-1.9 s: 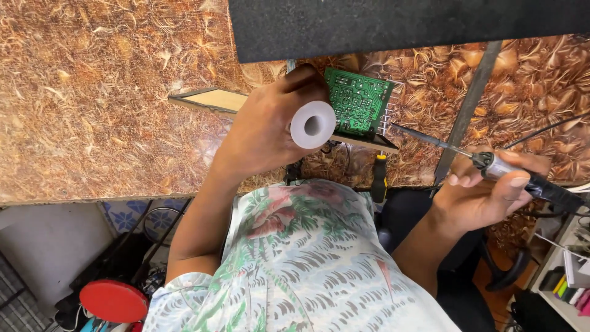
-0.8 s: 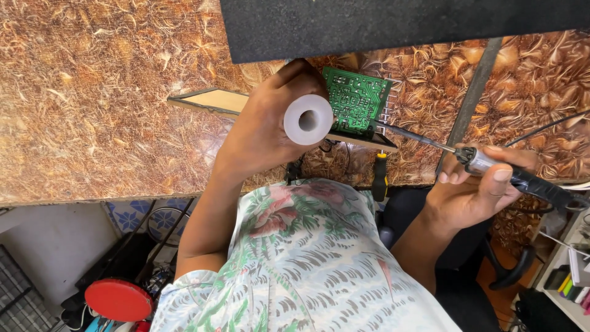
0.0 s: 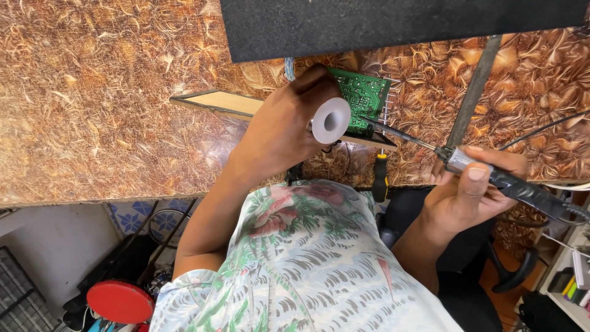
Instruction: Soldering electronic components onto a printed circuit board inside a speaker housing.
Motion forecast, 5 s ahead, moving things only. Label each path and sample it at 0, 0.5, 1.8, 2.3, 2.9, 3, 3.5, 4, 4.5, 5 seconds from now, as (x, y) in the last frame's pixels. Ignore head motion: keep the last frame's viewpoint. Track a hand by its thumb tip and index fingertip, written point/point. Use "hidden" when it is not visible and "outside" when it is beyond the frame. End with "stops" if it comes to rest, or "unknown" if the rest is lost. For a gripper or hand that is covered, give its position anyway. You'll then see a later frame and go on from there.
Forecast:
soldering iron with black handle: (475, 167) (471, 167) (470, 172) (483, 173) (506, 172) (537, 174) (526, 130) (483, 119) (482, 116) (562, 171)
white spool of solder wire: (329, 121) (331, 120) (332, 119) (293, 127) (282, 118) (286, 121) (261, 114) (203, 145) (205, 165) (238, 147)
speaker back panel with green circuit board: (299, 113) (298, 114) (299, 114) (299, 112) (293, 91) (294, 90) (253, 97) (200, 123) (198, 118) (256, 105)
left hand: (328, 125)/(336, 106) (331, 128)/(337, 105) (327, 131)/(339, 104) (335, 123)/(317, 109) (323, 116)/(294, 104) (325, 117)/(298, 103) (253, 106)/(255, 95) (207, 121)/(200, 126) (219, 137)/(206, 149) (270, 127)/(254, 129)
right hand: (478, 170)/(474, 159) (472, 164)/(470, 156) (471, 169)/(467, 164) (495, 171)/(482, 164) (517, 179)/(507, 170) (553, 187)/(545, 173) (542, 142)/(507, 151) (495, 123)/(477, 131) (492, 124)/(473, 129) (588, 181)/(562, 168)

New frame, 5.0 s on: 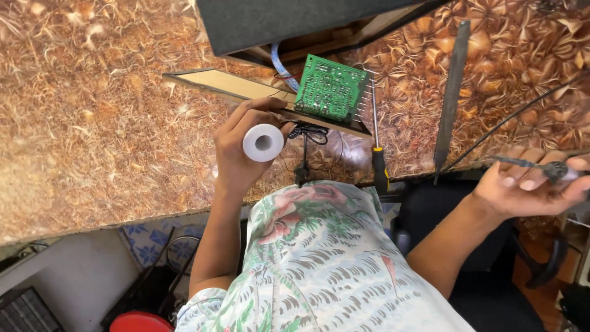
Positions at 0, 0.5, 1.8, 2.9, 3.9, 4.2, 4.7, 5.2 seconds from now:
soldering iron with black handle: (562, 172) (418, 183) (375, 159) (439, 175) (424, 187) (420, 187) (415, 189) (409, 191)
white spool of solder wire: (263, 143) (281, 143) (296, 163) (291, 133) (301, 125) stops
speaker back panel with green circuit board: (281, 104) (295, 102) (297, 103) (300, 105) stops
left hand: (293, 125)/(278, 127) (317, 135)/(297, 135) (329, 168)/(319, 154) (314, 127)/(305, 125) (307, 131)/(299, 127) (312, 126)/(299, 127) (310, 131)/(302, 125) (309, 130)/(300, 124)
right hand: (587, 181)/(562, 169) (420, 200)/(432, 185) (354, 166)/(360, 159) (443, 193)/(455, 173) (424, 197)/(418, 178) (420, 192)/(417, 176) (415, 191)/(411, 177) (406, 193)/(405, 179)

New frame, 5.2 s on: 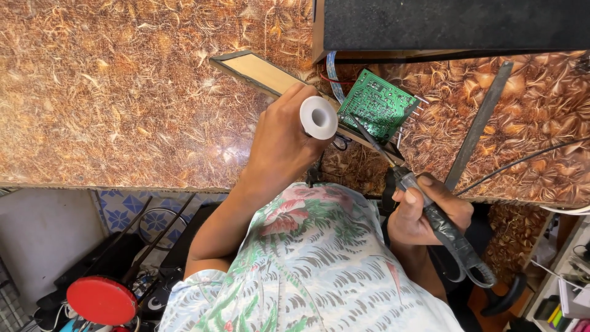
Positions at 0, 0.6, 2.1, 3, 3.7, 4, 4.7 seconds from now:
right hand: (416, 196)/(413, 183) (417, 196)/(416, 178) (407, 196)/(414, 179) (417, 206)/(404, 207) (414, 191)/(436, 185) (415, 187)/(425, 183) (418, 187)/(422, 180)

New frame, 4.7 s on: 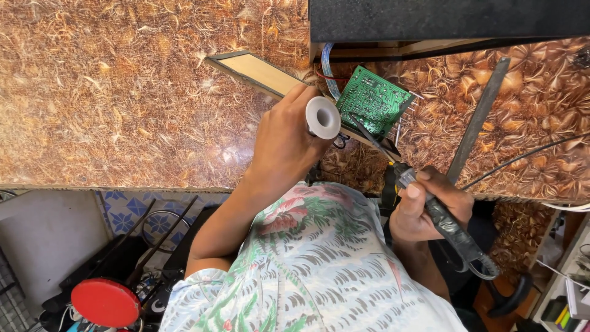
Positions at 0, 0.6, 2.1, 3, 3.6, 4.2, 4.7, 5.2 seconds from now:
soldering iron with black handle: (419, 191) (422, 192) (439, 178) (432, 183) (426, 190) (413, 195) stops
left hand: (327, 130)/(321, 115) (328, 131)/(319, 115) (324, 137)/(317, 122) (327, 143)/(320, 121) (324, 138)/(315, 121) (324, 138)/(315, 121) (324, 137)/(319, 122) (327, 141)/(323, 118)
right hand: (415, 184)/(420, 177) (421, 185)/(429, 180) (445, 176)/(452, 172) (431, 182)/(441, 173) (421, 191)/(433, 181) (400, 199)/(412, 188) stops

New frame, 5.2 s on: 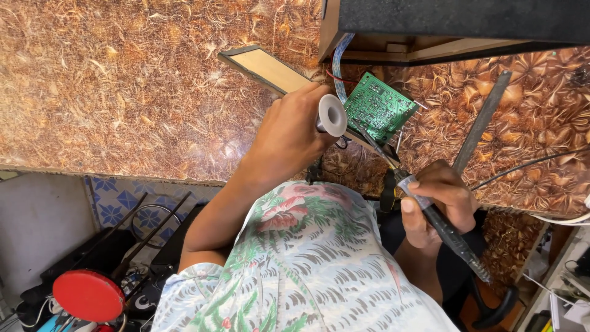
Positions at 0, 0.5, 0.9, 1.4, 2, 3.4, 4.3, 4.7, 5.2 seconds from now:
left hand: (334, 138)/(332, 115) (330, 139)/(329, 118) (330, 136)/(325, 122) (330, 137)/(323, 124) (331, 136)/(325, 122) (333, 144)/(325, 121) (333, 137)/(327, 120) (330, 139)/(328, 118) (327, 136)/(322, 123)

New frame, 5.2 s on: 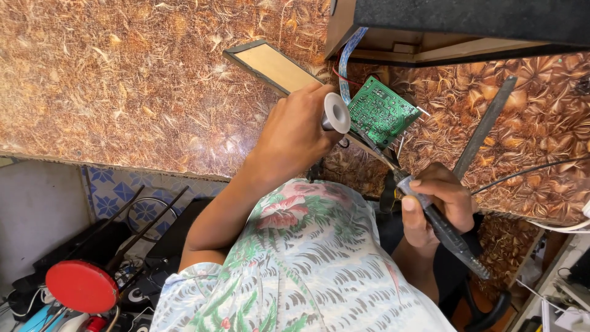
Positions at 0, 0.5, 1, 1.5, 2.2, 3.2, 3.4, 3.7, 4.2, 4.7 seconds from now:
soldering iron with black handle: (418, 195) (414, 199) (408, 200) (409, 200) (408, 201) (409, 200) (426, 201) (475, 204) outside (507, 204)
white spool of solder wire: (335, 114) (336, 113) (330, 108) (330, 108) (329, 110) (329, 109) (330, 113) (329, 122) (318, 129) (315, 137)
speaker back panel with green circuit board: (322, 104) (323, 103) (323, 102) (323, 102) (323, 103) (323, 103) (323, 103) (327, 99) (328, 94) (334, 100)
left hand: (332, 135)/(328, 121) (341, 135)/(335, 112) (345, 128)/(336, 114) (344, 129)/(337, 113) (344, 129)/(336, 113) (344, 128)/(335, 112) (343, 132)/(335, 115) (338, 138)/(333, 122) (356, 131)/(340, 123) (355, 139)/(335, 138)
right hand: (409, 199)/(419, 186) (401, 201)/(407, 188) (396, 205)/(398, 193) (395, 208)/(400, 194) (396, 207)/(399, 196) (395, 207)/(400, 193) (409, 210)/(416, 198) (482, 215)/(498, 209) outside (478, 209)/(497, 202)

